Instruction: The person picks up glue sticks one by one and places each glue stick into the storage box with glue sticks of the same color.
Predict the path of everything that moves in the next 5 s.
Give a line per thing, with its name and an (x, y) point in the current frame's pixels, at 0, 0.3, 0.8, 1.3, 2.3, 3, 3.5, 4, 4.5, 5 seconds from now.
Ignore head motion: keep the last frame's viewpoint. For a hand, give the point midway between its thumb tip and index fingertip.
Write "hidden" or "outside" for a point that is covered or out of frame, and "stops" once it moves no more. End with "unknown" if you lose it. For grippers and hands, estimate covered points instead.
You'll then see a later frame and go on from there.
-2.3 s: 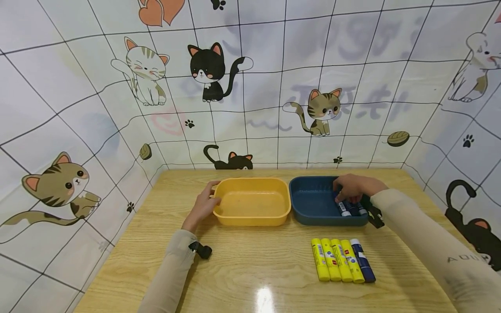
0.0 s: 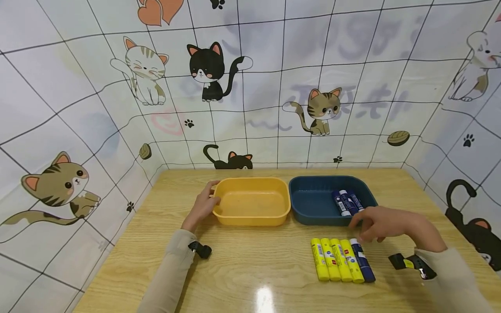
dark blue glue stick: (362, 260) (362, 260) (362, 260) (362, 257) (368, 255) (372, 255) (378, 255) (380, 255) (386, 250) (390, 249)
right hand: (357, 236) (358, 243) (359, 249) (361, 248) (366, 245) (370, 243) (371, 242) (374, 241) (379, 242) (382, 240)

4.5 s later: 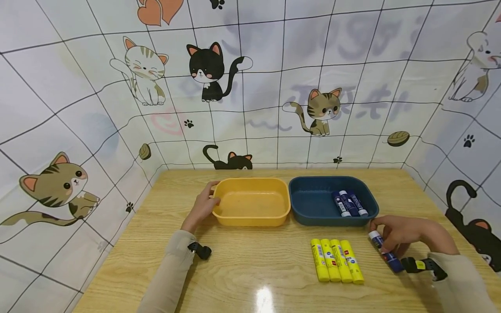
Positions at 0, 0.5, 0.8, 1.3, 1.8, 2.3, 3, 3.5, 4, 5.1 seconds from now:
dark blue glue stick: (386, 251) (390, 249) (393, 247) (388, 239) (376, 220) (361, 201) (343, 190) (337, 192) (332, 197) (332, 203)
right hand: (380, 243) (383, 240) (385, 238) (380, 230) (368, 214) (353, 195) (336, 181) (335, 186) (332, 189) (331, 195)

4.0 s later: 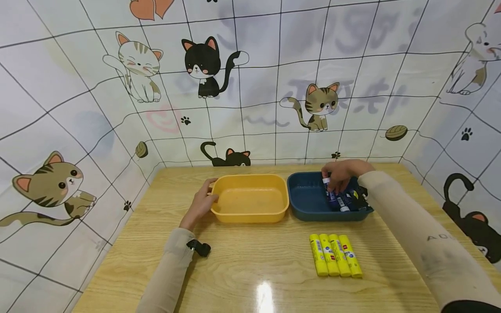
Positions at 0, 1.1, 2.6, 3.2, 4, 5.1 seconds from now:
right hand: (330, 185) (330, 191) (341, 192) (351, 226) (350, 240) (347, 244)

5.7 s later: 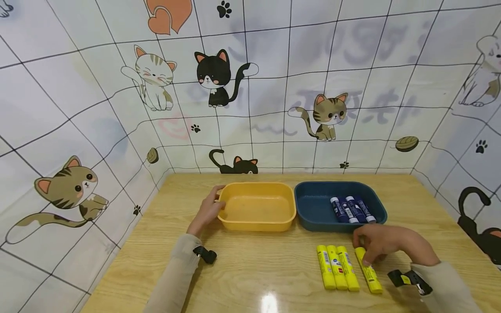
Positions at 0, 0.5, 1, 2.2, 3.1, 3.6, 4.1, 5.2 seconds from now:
yellow glue stick: (369, 270) (369, 269) (370, 271) (372, 266) (362, 249) (356, 222) (348, 202) (332, 201)
right hand: (364, 257) (365, 258) (368, 258) (363, 258) (351, 241) (346, 214) (341, 193) (327, 193)

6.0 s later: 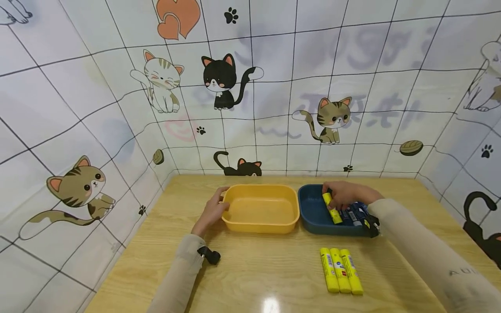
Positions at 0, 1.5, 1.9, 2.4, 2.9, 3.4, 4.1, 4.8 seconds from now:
right hand: (328, 201) (330, 205) (331, 202) (333, 198) (339, 206) (338, 209) (329, 207) (326, 207)

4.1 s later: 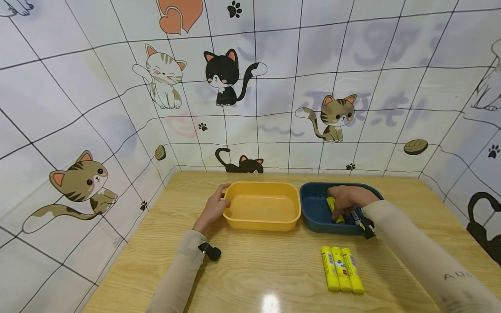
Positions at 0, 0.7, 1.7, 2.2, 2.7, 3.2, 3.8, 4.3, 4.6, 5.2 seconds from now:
yellow glue stick: (335, 210) (333, 208) (289, 194) (284, 204) (287, 210) stops
right hand: (331, 206) (329, 205) (287, 190) (284, 199) (284, 206) (285, 205) (295, 197) (320, 212) (335, 232) (347, 249)

